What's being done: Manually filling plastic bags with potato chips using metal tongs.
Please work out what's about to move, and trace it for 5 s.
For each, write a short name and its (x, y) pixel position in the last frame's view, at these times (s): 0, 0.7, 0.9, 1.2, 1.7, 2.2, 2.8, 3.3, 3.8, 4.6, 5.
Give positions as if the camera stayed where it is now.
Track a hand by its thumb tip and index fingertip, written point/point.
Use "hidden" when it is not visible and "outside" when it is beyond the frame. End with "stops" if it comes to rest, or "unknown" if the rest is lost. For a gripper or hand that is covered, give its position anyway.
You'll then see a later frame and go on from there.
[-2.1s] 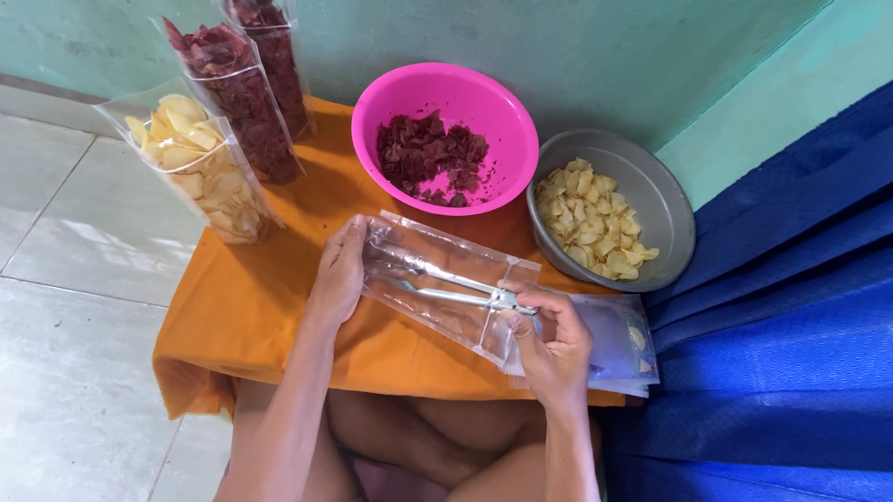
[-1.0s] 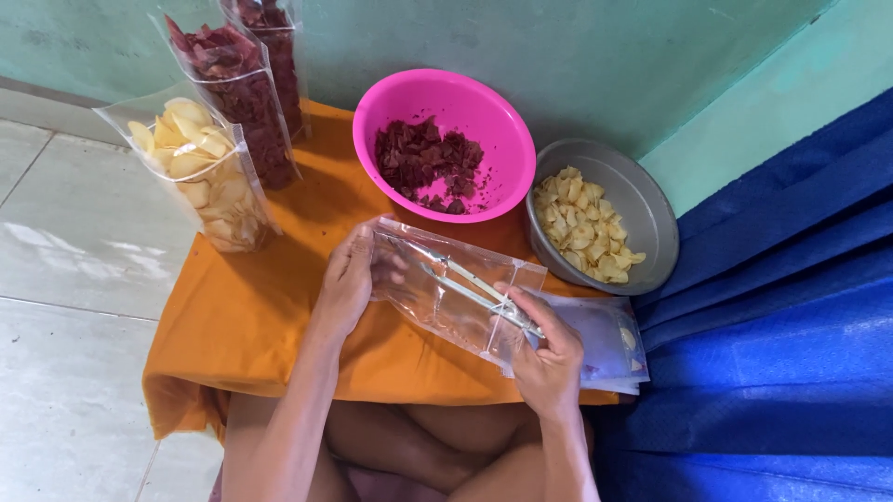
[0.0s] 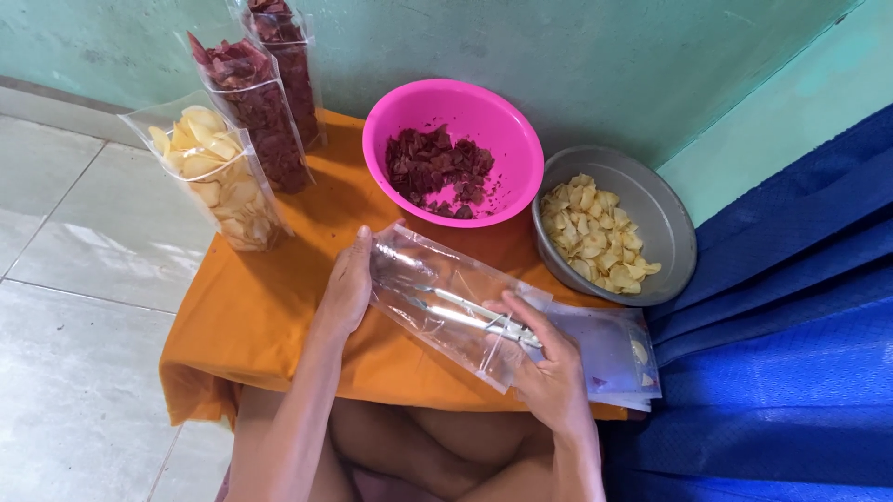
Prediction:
metal tongs: (458, 303) (467, 296) (466, 291) (469, 295) (468, 298) (458, 304) (466, 294) (475, 297) (465, 300) stops
left hand: (364, 227)/(406, 227) (386, 236)/(384, 256) (388, 236)/(381, 257) (384, 228)/(387, 241) (381, 228)/(415, 236) (377, 229)/(413, 228) (381, 231)/(388, 238) (400, 240)/(409, 247) (394, 237)/(397, 241) (374, 230)/(413, 225) (368, 232)/(401, 226)
right hand: (488, 346)/(504, 293) (492, 337)/(514, 293) (494, 337)/(513, 298) (496, 338)/(511, 298) (497, 336)/(506, 300) (475, 344)/(487, 299) (492, 337)/(509, 296) (499, 334)/(524, 284) (487, 332)/(500, 290) (483, 329)/(497, 295) (496, 332)/(511, 291)

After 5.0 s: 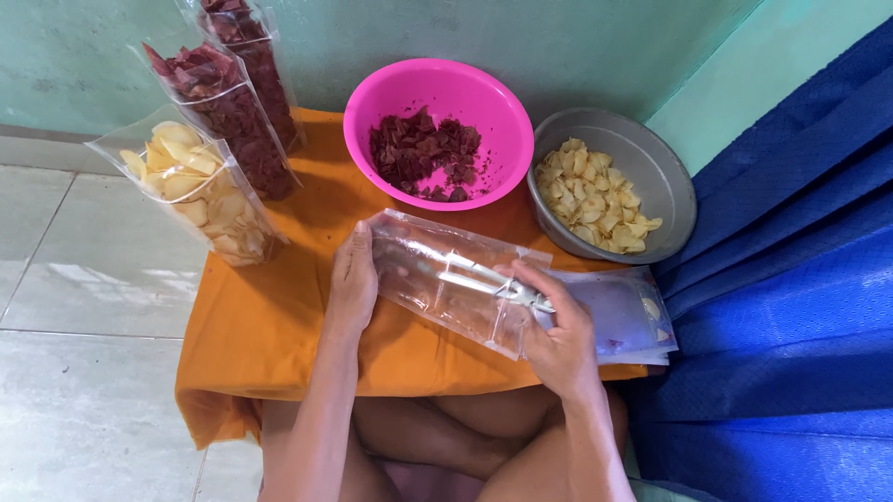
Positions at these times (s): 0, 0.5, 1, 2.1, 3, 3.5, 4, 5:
clear plastic bag: (456, 282) (450, 280) (442, 282) (441, 273) (431, 279) (435, 281) (437, 282) (432, 289)
metal tongs: (467, 273) (455, 265) (443, 274) (462, 274) (446, 279) (449, 280) (449, 279) (446, 289)
left hand: (359, 225)/(392, 214) (357, 223)/(384, 201) (360, 221)/(381, 205) (365, 213)/(372, 223) (354, 214)/(365, 231) (357, 223)/(369, 231) (355, 224)/(366, 234) (363, 233)/(378, 238)
right hand: (505, 307)/(514, 263) (481, 299)/(524, 244) (459, 312)/(481, 283) (474, 312)/(490, 275) (466, 310)/(478, 279) (469, 305)/(481, 277) (469, 305)/(484, 276) (458, 310)/(471, 270)

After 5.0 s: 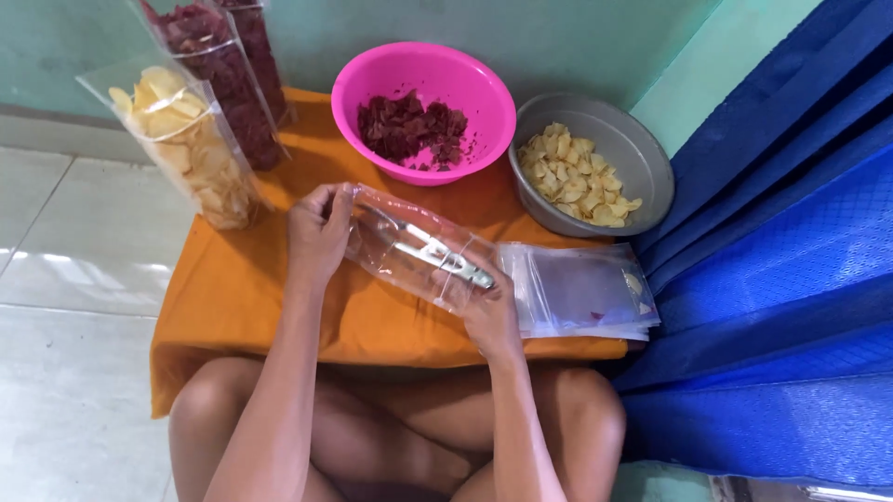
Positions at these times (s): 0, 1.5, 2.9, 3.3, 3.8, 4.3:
clear plastic bag: (416, 250) (432, 223) (440, 227) (438, 229) (437, 229) (433, 217)
metal tongs: (430, 250) (441, 212) (650, 187) (618, 192) (621, 181) (605, 151)
left hand: (353, 192)/(367, 200) (358, 170)/(382, 168) (502, 243)/(488, 187) (498, 245)/(487, 195) (497, 245)/(485, 196) (492, 234)/(473, 170)
right hand: (440, 270)/(455, 233) (461, 246)/(456, 208) (650, 198)/(675, 177) (624, 196)/(638, 184) (623, 193)/(655, 170) (608, 157)/(640, 142)

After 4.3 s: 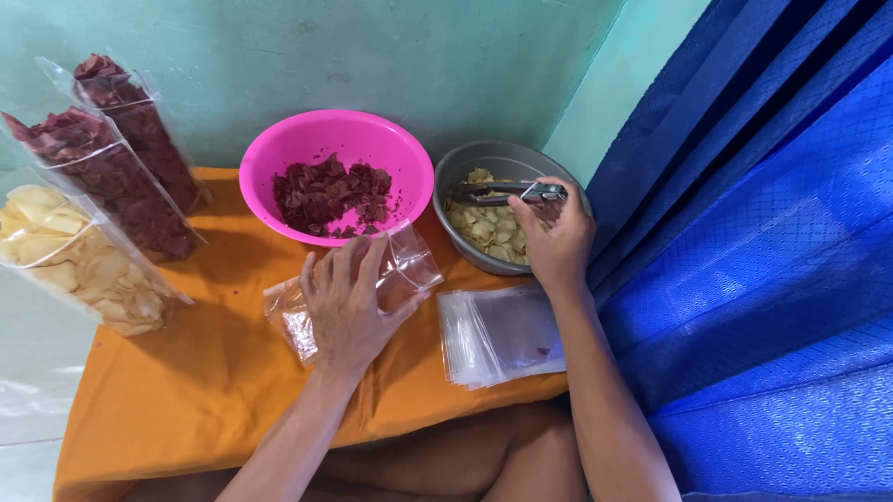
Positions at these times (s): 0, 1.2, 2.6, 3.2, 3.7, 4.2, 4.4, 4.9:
metal tongs: (509, 194) (548, 213) (540, 221) (555, 223) (571, 220) (569, 210) (569, 206) (565, 203)
yellow potato chip: hidden hidden hidden (456, 245) (306, 306) (306, 311) stops
right hand: (513, 200)/(539, 181) (561, 204)/(588, 196) (554, 214)/(583, 203) (600, 205)/(613, 202) (581, 205)/(611, 203) (583, 197)/(605, 198) (604, 192)/(620, 194) (576, 197)/(609, 188)

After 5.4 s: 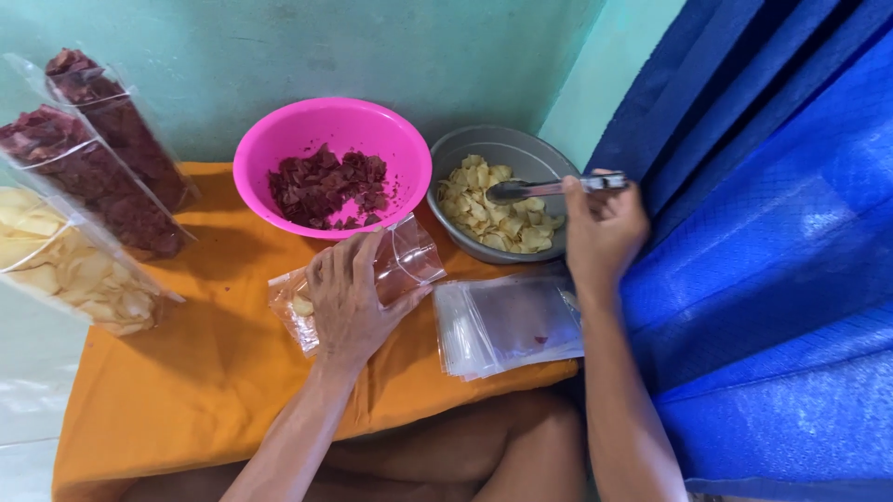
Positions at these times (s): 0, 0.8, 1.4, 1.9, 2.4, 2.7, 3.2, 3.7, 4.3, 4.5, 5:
metal tongs: (555, 187) (553, 193) (539, 193) (542, 196) (519, 221) (569, 196) (576, 188) (537, 204) (562, 200) (570, 196) (561, 203)
right hand: (565, 180)/(591, 174) (569, 179)/(595, 174) (564, 182)/(595, 174) (567, 183)/(591, 177) (553, 205)/(571, 193) (574, 187)/(609, 174) (596, 178)/(623, 173) (569, 191)/(591, 183) (562, 190)/(587, 190) (573, 185)/(599, 181) (558, 196)/(585, 191)

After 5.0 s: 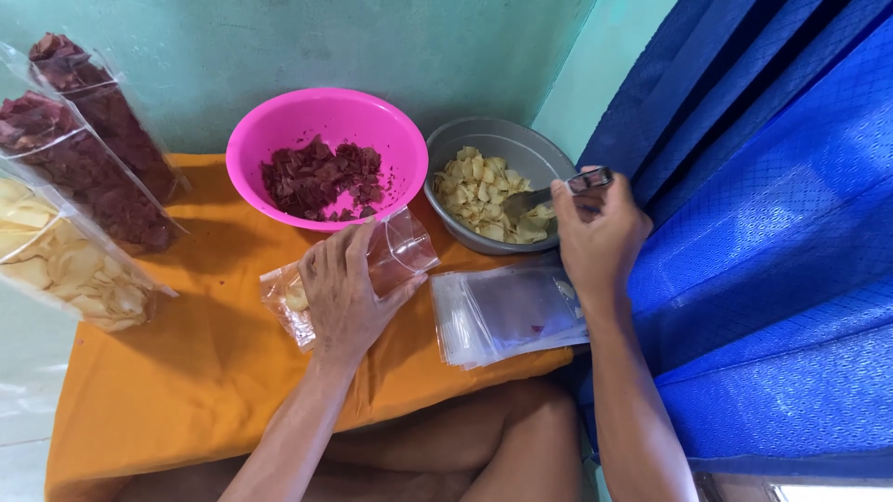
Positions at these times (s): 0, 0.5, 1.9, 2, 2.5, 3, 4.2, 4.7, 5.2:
clear plastic bag: (350, 278) (340, 279) (352, 239) (374, 245) (407, 238) (405, 233) (372, 231) stops
metal tongs: (557, 191) (540, 189) (559, 172) (563, 171) (555, 153) (556, 149) (545, 172) (528, 170) (515, 165)
left hand: (421, 273)/(373, 219) (412, 273)/(352, 225) (372, 278)/(308, 232) (392, 280)/(339, 232) (408, 282)/(368, 231) (410, 279)/(361, 226) (385, 273)/(333, 230) stops
right hand: (554, 184)/(580, 178) (591, 180)/(599, 170) (580, 177)/(610, 168) (585, 174)/(615, 169) (553, 150)/(581, 142) (557, 142)/(581, 138) (574, 170)/(594, 166) (542, 166)/(572, 154) (529, 157)/(553, 150)

